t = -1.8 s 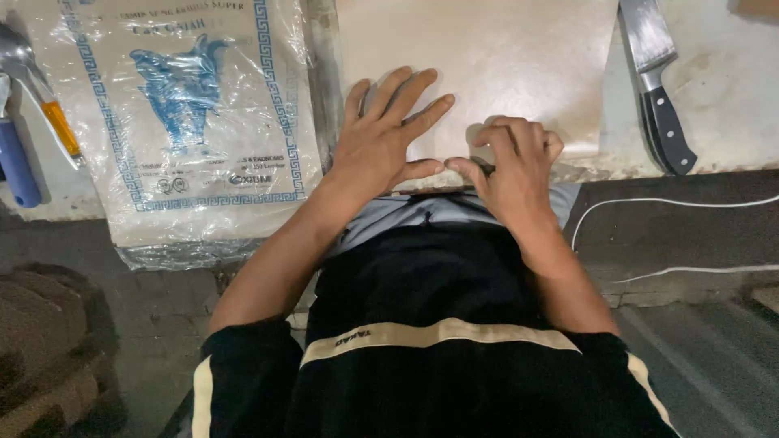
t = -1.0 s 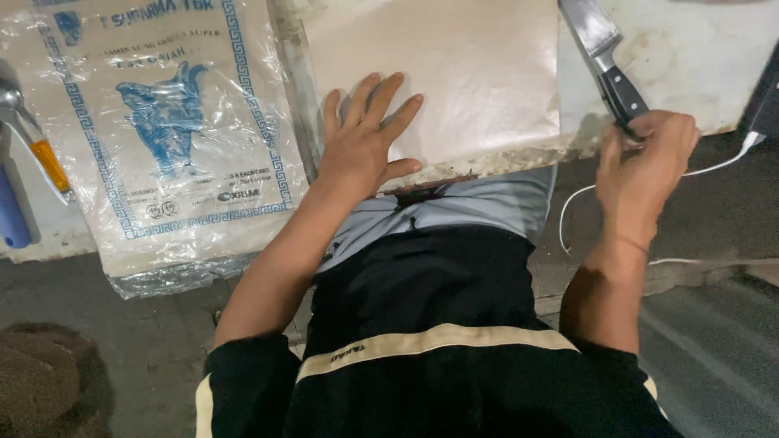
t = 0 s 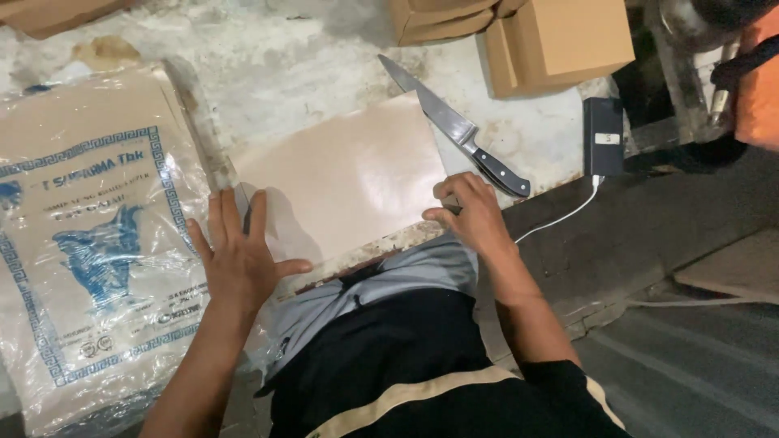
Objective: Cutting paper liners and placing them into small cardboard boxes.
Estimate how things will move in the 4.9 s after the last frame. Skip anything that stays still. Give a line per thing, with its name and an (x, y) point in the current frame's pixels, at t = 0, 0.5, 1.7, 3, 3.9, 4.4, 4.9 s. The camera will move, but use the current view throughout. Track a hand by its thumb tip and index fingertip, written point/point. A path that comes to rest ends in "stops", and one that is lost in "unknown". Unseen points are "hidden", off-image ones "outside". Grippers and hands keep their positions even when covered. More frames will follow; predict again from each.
black-handled kitchen knife: (458, 129) (458, 129) (458, 251) (462, 283) (437, 250) stops
brown glossy paper liner sheet: (343, 183) (343, 183) (354, 172) (366, 208) (366, 176) (364, 156) (364, 157)
left hand: (315, 265)/(260, 195) (285, 283)/(232, 201) (358, 268)/(353, 200) (371, 267)/(354, 230) (428, 226)/(399, 175) stops
right hand: (425, 216)/(442, 198) (447, 200)/(456, 189) (481, 308)/(481, 296) (478, 335)/(488, 315) (434, 296)/(431, 284) stops

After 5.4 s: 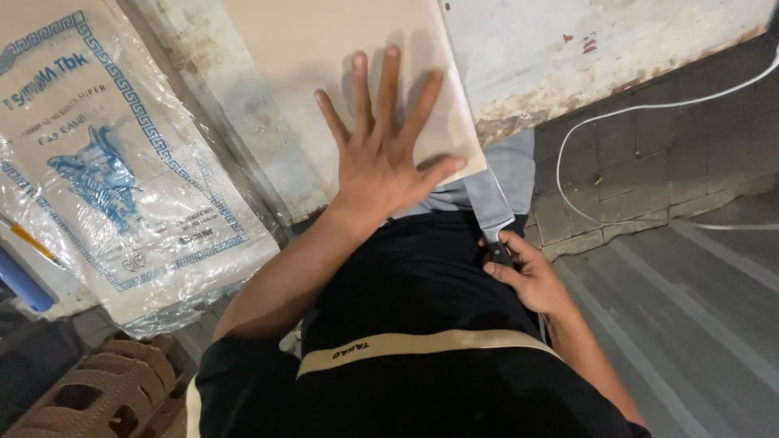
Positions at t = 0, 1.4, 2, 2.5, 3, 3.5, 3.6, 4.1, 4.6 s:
black-handled kitchen knife: (486, 195) (478, 186) (481, 184) (487, 178) (477, 157) (479, 154) (480, 157) (482, 158) (463, 141)
brown glossy paper liner sheet: (347, 73) (358, 76) (362, 69) (358, 93) (363, 118) (363, 115) (365, 117) (371, 126) (360, 125)
left hand: (467, 163)/(434, 75) (475, 147)/(450, 62) (476, 149)/(453, 66) (473, 176)/(451, 91) (441, 118)/(405, 38) (441, 121)/(406, 37) (442, 121)/(408, 36) (444, 135)/(418, 51) (446, 101)/(421, 11)
right hand: (487, 264)/(481, 245) (465, 239)/(463, 217) (463, 236)/(461, 216) (474, 249)/(470, 227) (455, 227)/(452, 210) (456, 225)/(459, 220) (463, 231)/(458, 211) (464, 238)/(459, 213) (443, 221)/(440, 198)

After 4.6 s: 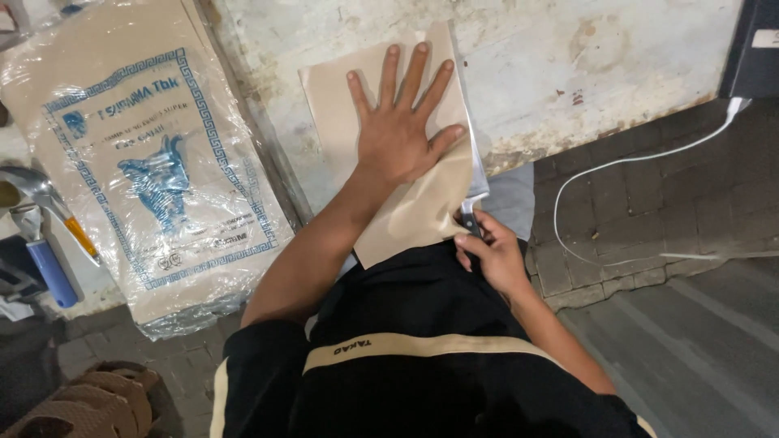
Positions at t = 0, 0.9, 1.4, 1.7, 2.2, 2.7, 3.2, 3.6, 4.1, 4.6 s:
black-handled kitchen knife: (476, 168) (482, 166) (480, 162) (480, 157) (480, 157) (481, 157) (482, 151) (475, 153) stops
left hand: (465, 129)/(448, 63) (466, 133)/(454, 68) (468, 138)/(450, 67) (469, 141)/(452, 69) (470, 148)/(459, 76) (470, 153)/(457, 72) (473, 109)/(469, 47) (466, 113)/(455, 47) (460, 112)/(462, 54) (465, 117)/(465, 56)
right hand: (457, 236)/(454, 217) (465, 232)/(459, 208) (462, 229)/(460, 204) (460, 225)/(462, 194) (459, 227)/(459, 201) (459, 225)/(459, 197) (455, 225)/(453, 201) (454, 228)/(452, 216) (448, 225)/(445, 217) (449, 222)/(447, 220)

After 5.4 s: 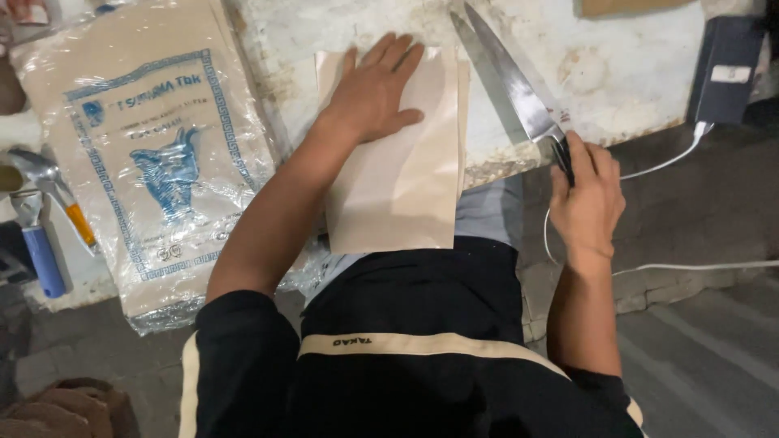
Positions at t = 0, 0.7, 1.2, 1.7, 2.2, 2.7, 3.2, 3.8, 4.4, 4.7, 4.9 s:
black-handled kitchen knife: (531, 112) (534, 69) stops
brown glossy paper liner sheet: (392, 148) (387, 176) (247, 89) (75, 144) (345, 108) (390, 82) (384, 79) (377, 75) (375, 73) (366, 69) (359, 64)
brown paper liner half-sheet: (464, 134) (459, 108) (291, 69) (141, 105) (142, 125) stops
left hand: (418, 113)/(419, 46) (391, 121)/(395, 85) (148, 81)/(126, 80) outside (393, 184)/(395, 175) (350, 174)/(354, 175) (343, 149)/(339, 152) (341, 145)/(334, 149) (339, 141)/(335, 147) (334, 137)/(331, 142) (332, 135)/(329, 140)
right hand: (559, 168)/(570, 133) (532, 142)/(537, 128) outside (433, 190)/(421, 181) (439, 176)/(426, 142) (463, 148)/(453, 142) (457, 130)/(477, 99) (428, 131)/(444, 107) (388, 142)/(393, 112) (436, 117)/(467, 72) (439, 105)/(467, 68)

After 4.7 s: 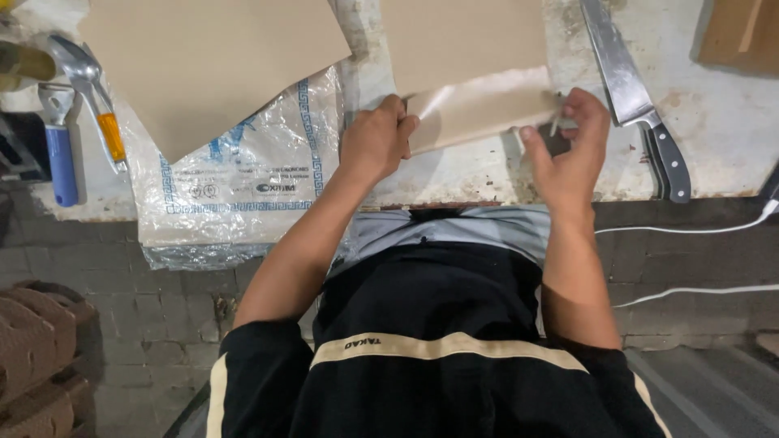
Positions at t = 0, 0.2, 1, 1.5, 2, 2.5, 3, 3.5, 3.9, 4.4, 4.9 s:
left hand: (411, 119)/(404, 124) (410, 117)/(402, 121) (406, 106)/(394, 121) (407, 103)/(404, 60) (404, 98)/(406, 65) (401, 94)/(409, 66) (457, 137)/(446, 99) (440, 121)/(442, 82) (443, 127)/(440, 78) (443, 138)/(425, 68) (445, 159)/(413, 89)
right hand: (524, 129)/(577, 93) (535, 118)/(579, 88) (533, 101)/(547, 85) (536, 102)/(545, 86) (538, 104)/(544, 88) (535, 104)/(537, 89) (521, 105)/(535, 90) (528, 105)/(538, 95) (516, 104)/(536, 82) (489, 111)/(521, 62) (573, 101)/(588, 64)

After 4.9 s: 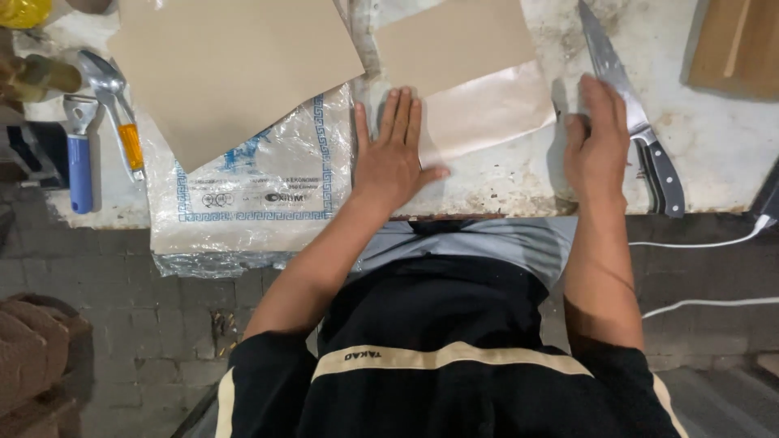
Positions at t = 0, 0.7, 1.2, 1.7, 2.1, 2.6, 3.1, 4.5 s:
brown glossy paper liner sheet: (465, 75) (472, 163) (468, 156) (470, 154) (462, 149) (461, 149) (463, 149) (465, 159)
left hand: (451, 169)/(420, 102) (420, 223)/(431, 217) (420, 215)/(427, 199) (409, 195)/(390, 162) (406, 183)/(379, 145) (408, 178)/(390, 140) (405, 173)/(405, 140) (424, 202)/(416, 140)
right hand: (571, 115)/(585, 81) (520, 223)/(533, 181) (534, 178)/(528, 173) (536, 168)/(546, 164) (519, 148)/(535, 136) (513, 145)/(529, 136) (512, 142)/(529, 134) (498, 174)/(500, 117)

